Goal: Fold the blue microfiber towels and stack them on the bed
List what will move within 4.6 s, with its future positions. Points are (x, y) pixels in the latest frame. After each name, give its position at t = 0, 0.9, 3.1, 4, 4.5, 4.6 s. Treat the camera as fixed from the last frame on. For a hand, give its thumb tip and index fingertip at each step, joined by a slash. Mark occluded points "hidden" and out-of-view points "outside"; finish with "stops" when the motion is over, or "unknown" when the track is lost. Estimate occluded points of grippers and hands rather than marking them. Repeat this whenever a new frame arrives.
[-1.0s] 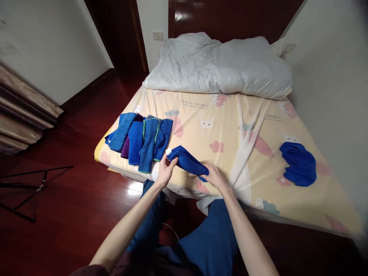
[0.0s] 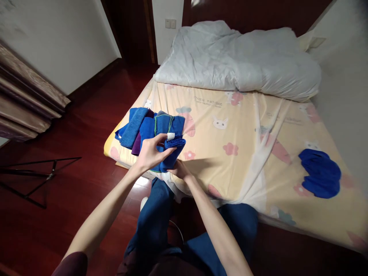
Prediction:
rolled blue microfiber towel: (172, 153) (163, 144) stops
blue microfiber towel with white tag: (320, 173) (320, 173) (342, 175) (236, 230) (225, 228) (219, 224)
left hand: (176, 147)/(172, 137) (163, 132)/(156, 116) unknown
right hand: (168, 170)/(169, 167) (175, 172)/(177, 161) (301, 191)/(292, 190) (186, 261)/(186, 254) (202, 243)/(203, 232) (209, 239)/(208, 231)

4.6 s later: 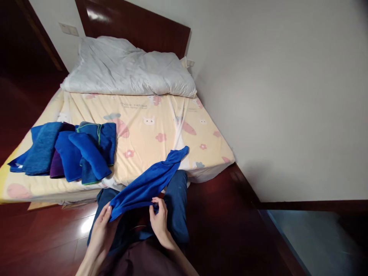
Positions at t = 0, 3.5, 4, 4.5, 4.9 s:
blue microfiber towel with white tag: (148, 186) (124, 185) (160, 163) (167, 165) (168, 158)
left hand: (114, 204)/(117, 199) (25, 172)/(27, 165) (79, 138)/(81, 140) (80, 141)/(82, 139) (76, 147)/(77, 144)
right hand: (154, 206)/(151, 201) (213, 156)/(214, 156) (232, 147)/(231, 146) (240, 146)/(239, 144) (244, 155)/(243, 153)

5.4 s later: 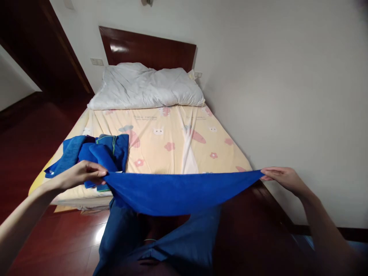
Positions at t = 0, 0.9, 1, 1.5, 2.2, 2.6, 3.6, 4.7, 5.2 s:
blue microfiber towel with white tag: (179, 192) (179, 149) (178, 156) (180, 160) stops
left hand: (111, 169)/(108, 172) (134, 162)/(135, 162) (136, 169)/(138, 170) (134, 176)/(137, 174) (163, 169)/(164, 163) (147, 175)/(143, 166) (154, 149)/(148, 144) (131, 212)/(132, 208) (132, 210)/(133, 207)
right hand: (261, 171)/(262, 171) (227, 158)/(225, 158) (225, 167)/(223, 167) (228, 175)/(226, 174) (174, 165)/(174, 158) (197, 163)/(201, 158) (207, 147)/(211, 144) (188, 180)/(187, 180) (185, 179)/(186, 176)

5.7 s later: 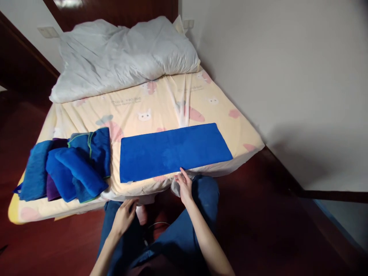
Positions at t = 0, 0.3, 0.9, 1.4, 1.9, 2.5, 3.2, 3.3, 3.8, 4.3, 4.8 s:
blue microfiber towel with white tag: (174, 151) (174, 151) (176, 150) (175, 146) (173, 130) (51, 143) (64, 268) outside (108, 197) (116, 150) (137, 165)
left hand: (136, 202)/(141, 199) (165, 143)/(168, 142) (173, 131)/(173, 131) (171, 123)/(173, 122) (143, 85)/(143, 84) outside outside outside (22, 161)/(40, 144) (80, 179)/(77, 167) (114, 195)/(116, 194)
right hand: (178, 173)/(180, 168) (180, 170)/(182, 172) (181, 169)/(183, 173) (181, 168)/(186, 177) (218, 139)/(224, 150) (173, 77)/(189, 76) (168, 244)/(180, 207) (167, 252)/(177, 215) (152, 132)/(163, 127) (158, 160)/(162, 155) (162, 180)/(167, 177)

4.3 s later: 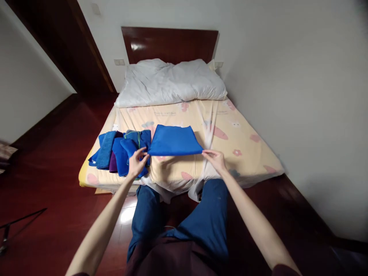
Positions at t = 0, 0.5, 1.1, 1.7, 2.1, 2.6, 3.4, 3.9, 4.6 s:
blue microfiber towel with white tag: (175, 141) (173, 160) (174, 160) (174, 159) (175, 160) (175, 159) (176, 154) stops
left hand: (148, 155)/(145, 148) (154, 178)/(154, 178) (152, 179)/(153, 181) (158, 161)/(157, 163) (159, 143)/(160, 142) (158, 139)/(159, 139) (160, 136)/(159, 135) (172, 143)/(170, 138) (169, 164)/(168, 156)
right hand: (202, 154)/(202, 152) (192, 175)/(194, 175) (194, 177)/(196, 178) (189, 159)/(192, 163) (188, 143)/(189, 146) (188, 140)/(188, 141) (189, 133)/(190, 136) (178, 143)/(179, 138) (186, 159)/(185, 152)

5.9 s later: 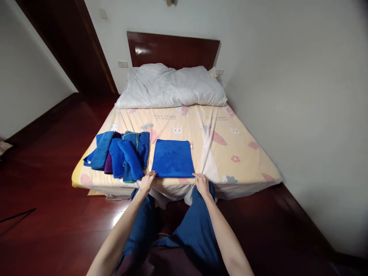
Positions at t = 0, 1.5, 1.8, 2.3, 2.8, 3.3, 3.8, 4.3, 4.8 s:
blue microfiber towel with white tag: (173, 159) (174, 161) (175, 161) (175, 161) (175, 161) (174, 167) stops
left hand: (152, 179)/(159, 174) (154, 171)/(153, 171) (154, 171)/(154, 170) (160, 178)/(163, 171) (156, 178)/(162, 171) (151, 184)/(158, 176) (152, 178)/(155, 176) (154, 174)/(154, 178) (158, 179)/(160, 174)
right hand: (196, 178)/(190, 174) (195, 175)/(195, 174) (196, 175)/(195, 175) (190, 179)/(187, 174) (195, 178)/(190, 172) (198, 184)/(193, 179) (197, 180)/(195, 178) (197, 176)/(197, 180) (196, 179)/(193, 174)

